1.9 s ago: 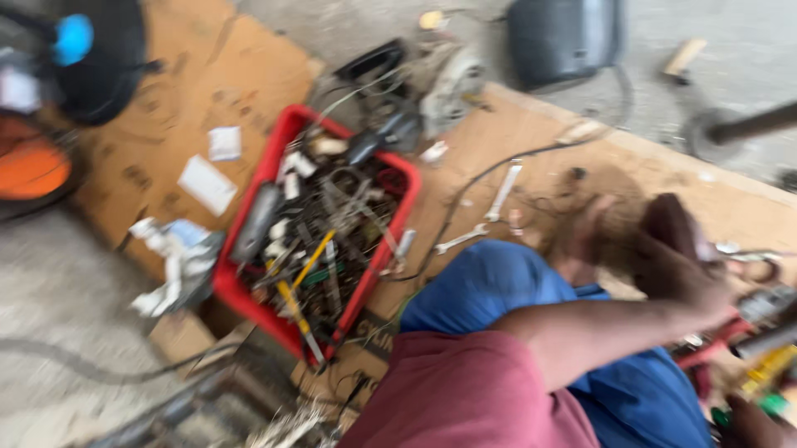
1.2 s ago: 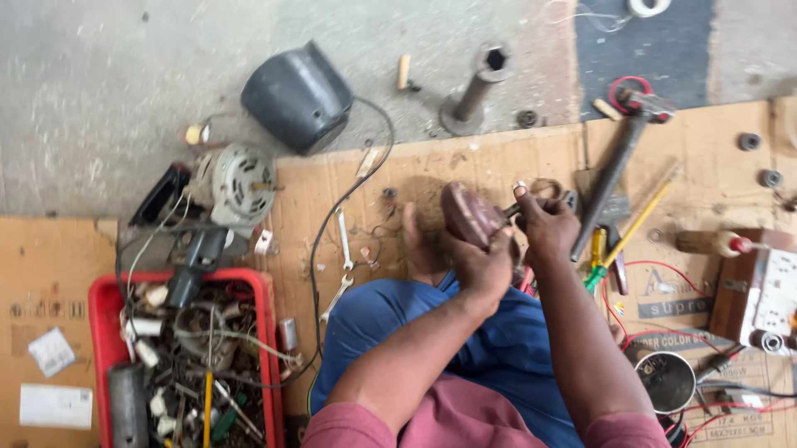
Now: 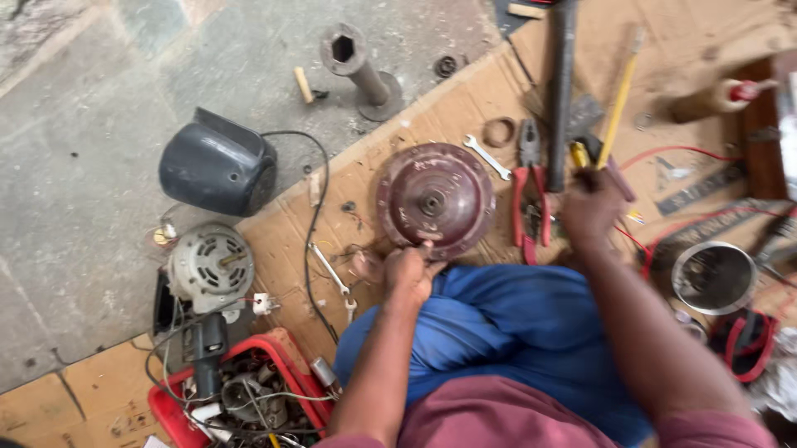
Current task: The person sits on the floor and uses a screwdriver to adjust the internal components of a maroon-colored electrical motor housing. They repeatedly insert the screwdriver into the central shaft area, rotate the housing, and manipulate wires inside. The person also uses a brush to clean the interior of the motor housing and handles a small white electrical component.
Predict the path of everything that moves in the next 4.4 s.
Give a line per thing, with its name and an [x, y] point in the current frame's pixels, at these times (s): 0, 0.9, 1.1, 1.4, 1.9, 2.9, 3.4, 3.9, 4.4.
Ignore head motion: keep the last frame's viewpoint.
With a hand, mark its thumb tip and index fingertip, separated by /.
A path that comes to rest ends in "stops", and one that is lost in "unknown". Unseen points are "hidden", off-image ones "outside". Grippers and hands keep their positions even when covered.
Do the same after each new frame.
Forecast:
maroon motor housing: [433, 200] [441, 197] [447, 200] [447, 199] [458, 193] [461, 187] [468, 189] [476, 188] [473, 182]
small yellow screwdriver: [580, 156] [585, 167] [626, 154] [535, 201] [477, 221] [443, 209] [444, 212] [445, 217] [431, 213]
left hand: [428, 242]/[425, 230] [433, 202]/[433, 189] [383, 183]/[389, 170] [430, 205]/[426, 179] [444, 197]/[436, 184] stops
right hand: [573, 181]/[575, 178] [585, 173]/[598, 168] [617, 163]/[647, 153] [549, 203]/[564, 208] [485, 234]/[487, 220] [467, 216]/[461, 209] [469, 214]/[460, 216] [460, 222]/[464, 223] [451, 215]/[447, 239]

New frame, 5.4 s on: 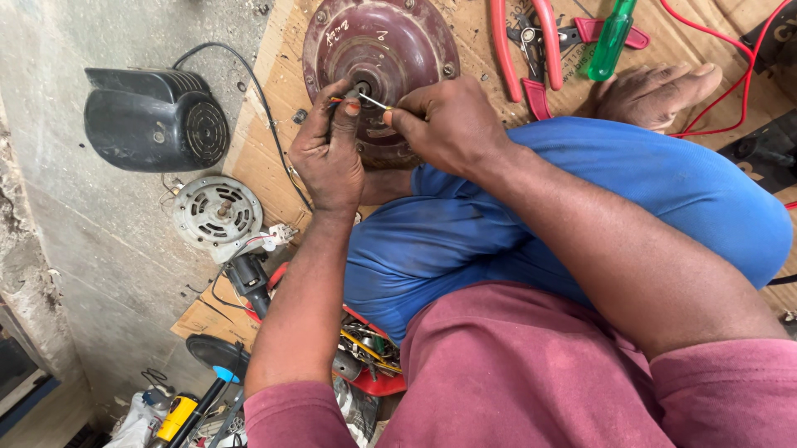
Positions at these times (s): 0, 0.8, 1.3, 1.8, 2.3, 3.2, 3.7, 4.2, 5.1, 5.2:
maroon motor housing: [381, 65] [377, 63] [377, 66] [375, 70] [381, 65] [364, 61] [367, 60] [354, 57] [366, 68] [366, 68]
small yellow screwdriver: [387, 109] [405, 142] [407, 141] [400, 113] [401, 83] [379, 51] [381, 60] [391, 47] [433, 54] [426, 47]
left hand: [353, 104]/[344, 81] [350, 96]/[339, 80] [350, 102]/[341, 81] [352, 95]/[337, 82] [364, 94]/[354, 77] [357, 77]/[347, 58] [361, 76]/[352, 60] [360, 79]/[354, 71] [381, 95]/[389, 90] [385, 104]/[392, 98]
right hand: [386, 114]/[397, 114] [388, 114]/[382, 138] [395, 118]/[388, 136] [402, 129]/[412, 118] [387, 93]/[389, 85] [369, 65]/[377, 53] [375, 67]/[383, 59] [382, 69]/[388, 59] [405, 79]/[408, 75] [403, 67]/[405, 72]

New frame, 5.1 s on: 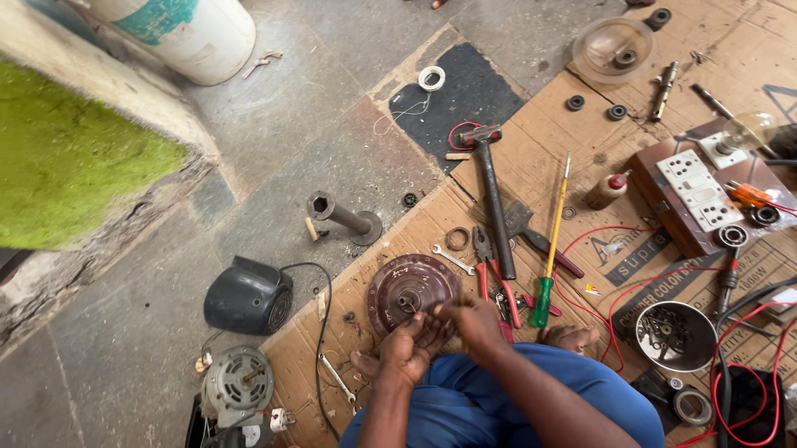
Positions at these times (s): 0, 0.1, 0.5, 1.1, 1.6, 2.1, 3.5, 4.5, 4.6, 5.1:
maroon motor housing: [413, 299] [413, 299] [413, 299] [432, 313] [437, 309] [428, 308] [442, 306] stops
small yellow screwdriver: [458, 302] [455, 298] [438, 312] [470, 336] [460, 326] [449, 327] [443, 338] [443, 328] [437, 329] [445, 327]
left hand: [418, 316]/[424, 315] [419, 322]/[424, 320] [428, 334]/[434, 335] [430, 319]/[417, 303] [434, 320]/[425, 305] [424, 323]/[415, 307] [422, 316]/[421, 303] stops
right hand: [439, 309]/[441, 309] [440, 303]/[439, 307] [422, 317]/[425, 329] [448, 338]/[453, 344] [461, 333]/[464, 322] [450, 334]/[450, 320] [432, 340]/[441, 339] [442, 331]/[444, 333] [440, 330]/[439, 336] [443, 329]/[443, 329]

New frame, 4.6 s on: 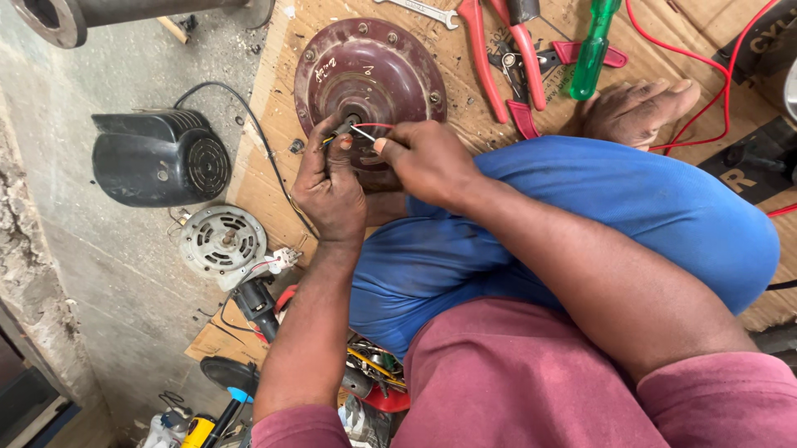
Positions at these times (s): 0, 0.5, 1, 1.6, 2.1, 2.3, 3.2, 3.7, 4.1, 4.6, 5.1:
maroon motor housing: [370, 98] [371, 97] [367, 91] [370, 90] [378, 104] [376, 104] [349, 123] [346, 109] stops
small yellow screwdriver: [376, 141] [381, 136] [396, 170] [400, 170] [426, 78] [395, 108] [376, 101] [379, 87] [377, 87] [387, 76] [377, 76]
left hand: [344, 135]/[338, 114] [342, 137]/[334, 113] [344, 132]/[334, 114] [346, 125]/[333, 115] [368, 133]/[357, 108] [368, 135]/[358, 109] [349, 134]/[342, 108] [346, 124]/[341, 101] [343, 116]/[339, 94] [350, 113]/[344, 93] [352, 114]/[343, 95]
right hand: [379, 142]/[383, 148] [378, 142]/[382, 138] [376, 138]/[377, 165] [377, 144]/[371, 156] [421, 108]/[427, 102] [389, 124]/[394, 111] [369, 110]/[380, 107] [366, 102]/[379, 99] [364, 99]/[370, 94] [370, 92]/[376, 91] [370, 94]/[380, 83]

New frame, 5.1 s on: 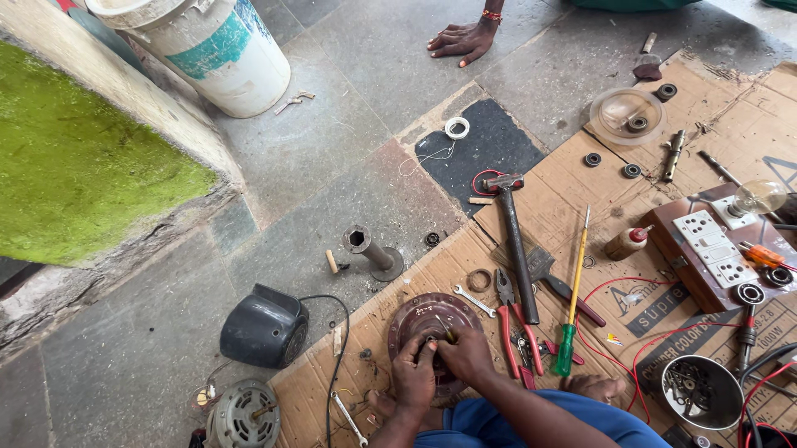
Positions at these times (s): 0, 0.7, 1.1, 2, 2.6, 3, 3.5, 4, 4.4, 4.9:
maroon motor housing: [433, 340] [430, 342] [430, 347] [437, 355] [439, 348] [439, 352] [442, 352] stops
small yellow screwdriver: [450, 333] [468, 382] [446, 341] [462, 338] [461, 404] [466, 364] [479, 403] [521, 410] [519, 403] [598, 354]
left hand: [434, 344]/[432, 331] [439, 350]/[438, 348] [436, 355]/[443, 350] [464, 403]/[469, 403] [406, 389]/[411, 390] [433, 366]/[432, 362] [448, 357]/[447, 361] [444, 350]/[442, 350] [446, 365]/[440, 370] [454, 398]/[448, 409]
right hand: [442, 340]/[447, 338] [446, 360]/[445, 367] [433, 347]/[443, 336] [441, 343]/[443, 345] [446, 356]/[443, 362] [446, 362]/[449, 369] [454, 380]/[456, 398] [487, 393]/[493, 396] [489, 394]/[502, 392] [575, 323]/[575, 326]

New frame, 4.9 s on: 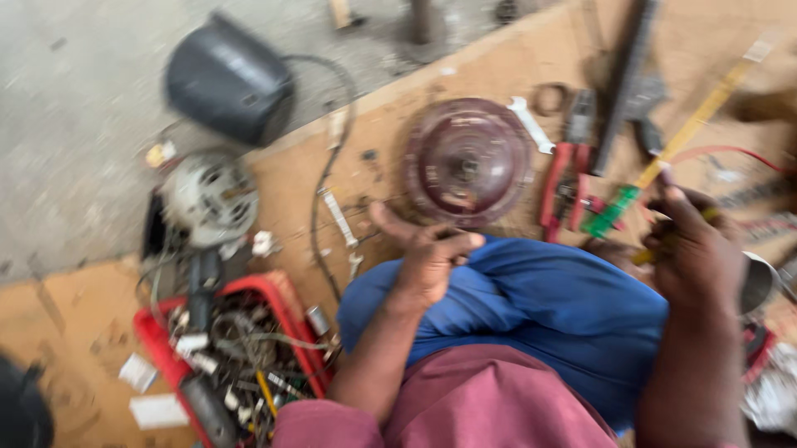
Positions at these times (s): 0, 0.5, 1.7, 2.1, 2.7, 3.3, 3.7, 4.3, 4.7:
small yellow screwdriver: [673, 236] [633, 244] hidden hidden [622, 245] [578, 262] [524, 312] [629, 253] [672, 265]
white cylindrical capacitor with wires: [318, 320] [318, 320] [318, 320] [318, 320] [329, 345] [311, 419] [505, 358] [611, 285] [660, 276]
left hand: [475, 236]/[462, 244] [444, 226]/[454, 232] [333, 365]/[335, 362] [340, 340]/[350, 340] [349, 361]/[351, 353] [287, 443]/[293, 445] [446, 336]/[447, 333] [522, 292]/[514, 293] [541, 272]/[536, 271]
right hand: [668, 194]/[661, 194] [629, 207]/[637, 206] [578, 229]/[588, 229] unknown

